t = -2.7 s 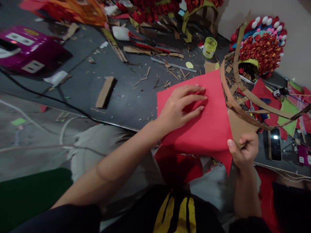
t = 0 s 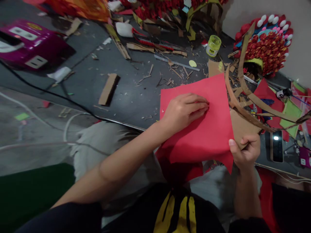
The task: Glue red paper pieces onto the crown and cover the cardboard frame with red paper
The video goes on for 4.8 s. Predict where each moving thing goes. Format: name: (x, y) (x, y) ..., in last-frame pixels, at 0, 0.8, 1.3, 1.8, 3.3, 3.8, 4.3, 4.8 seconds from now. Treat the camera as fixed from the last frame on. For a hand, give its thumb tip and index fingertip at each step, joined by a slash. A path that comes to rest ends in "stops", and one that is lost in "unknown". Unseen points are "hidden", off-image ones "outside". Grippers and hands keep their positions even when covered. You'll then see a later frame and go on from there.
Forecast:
red paper sheet: (199, 122) (202, 117) (196, 111) (190, 105) (200, 125) (203, 151) (204, 149) (202, 142)
cardboard crown frame: (245, 105) (250, 102) (251, 101) (248, 108) (248, 108) (237, 107) (238, 107) (241, 105)
left hand: (207, 110)/(208, 110) (208, 114)/(213, 110) (206, 109)/(208, 106) (204, 106)/(205, 102) (203, 104)/(207, 104) (206, 123)/(210, 128) (210, 127)/(210, 130) (207, 121)/(208, 124)
right hand: (231, 140)/(238, 145) (234, 138)/(240, 145) (224, 137)/(229, 146) (215, 139)/(218, 148) (232, 137)/(238, 143) (242, 141)/(251, 141) stops

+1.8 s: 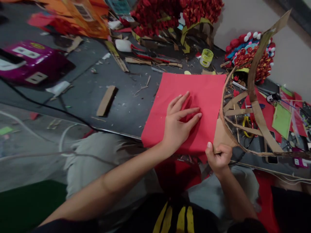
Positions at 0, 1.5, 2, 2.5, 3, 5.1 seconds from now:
red paper sheet: (186, 113) (196, 131) (199, 156) (200, 154) (198, 147) (182, 141)
cardboard crown frame: (239, 113) (240, 113) (230, 113) (230, 113) (233, 111) (219, 97)
left hand: (199, 113)/(200, 109) (198, 112)/(202, 111) (201, 129)/(205, 134) (206, 133)/(205, 136) (202, 127)/(203, 130) (207, 138)/(208, 138)
right hand: (210, 144)/(213, 153) (226, 141)/(232, 147) (237, 144)/(244, 144) (236, 144)/(243, 145) (236, 143)/(242, 145) (199, 153)/(191, 143)

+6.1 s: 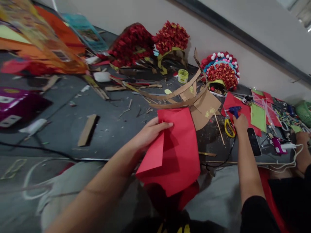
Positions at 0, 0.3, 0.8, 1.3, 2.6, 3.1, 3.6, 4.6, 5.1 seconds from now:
red paper sheet: (173, 150) (174, 143) (181, 139) (182, 142) (181, 139) (181, 138) (180, 137) (181, 133) (181, 132)
cardboard crown frame: (184, 96) (176, 86) (177, 87) (179, 87) (179, 87) (176, 85) (174, 83) (155, 88) (146, 90)
blue hot glue gun: (235, 112) (255, 106) (215, 124) (210, 127) (209, 130) (217, 125) (212, 129) (237, 118) (231, 113)
left hand: (176, 125)/(173, 123) (173, 121)/(169, 117) (177, 124)/(172, 120) (175, 127)/(176, 126) (171, 124)/(173, 120) (171, 123)/(172, 121) (169, 122)/(169, 119) unknown
right hand: (234, 116)/(238, 115) (250, 111)/(248, 112) (210, 136)/(213, 127) (205, 138)/(205, 131) (206, 139)/(206, 137) (210, 137)/(211, 134) (207, 137)/(210, 137) (229, 123)/(233, 121) (229, 121)/(229, 118)

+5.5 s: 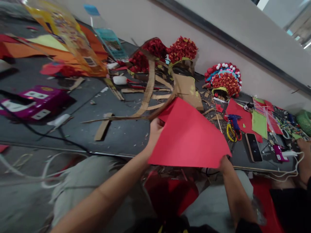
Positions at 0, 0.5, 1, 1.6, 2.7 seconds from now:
red paper sheet: (199, 131) (216, 128) (214, 130) (214, 136) (214, 131)
cardboard crown frame: (174, 96) (192, 99) (195, 102) (199, 107) (193, 105)

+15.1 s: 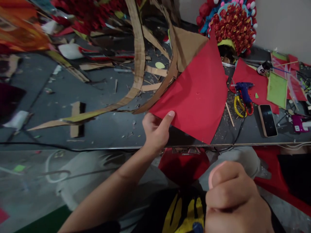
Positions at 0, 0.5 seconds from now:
cardboard crown frame: (155, 71) (161, 65)

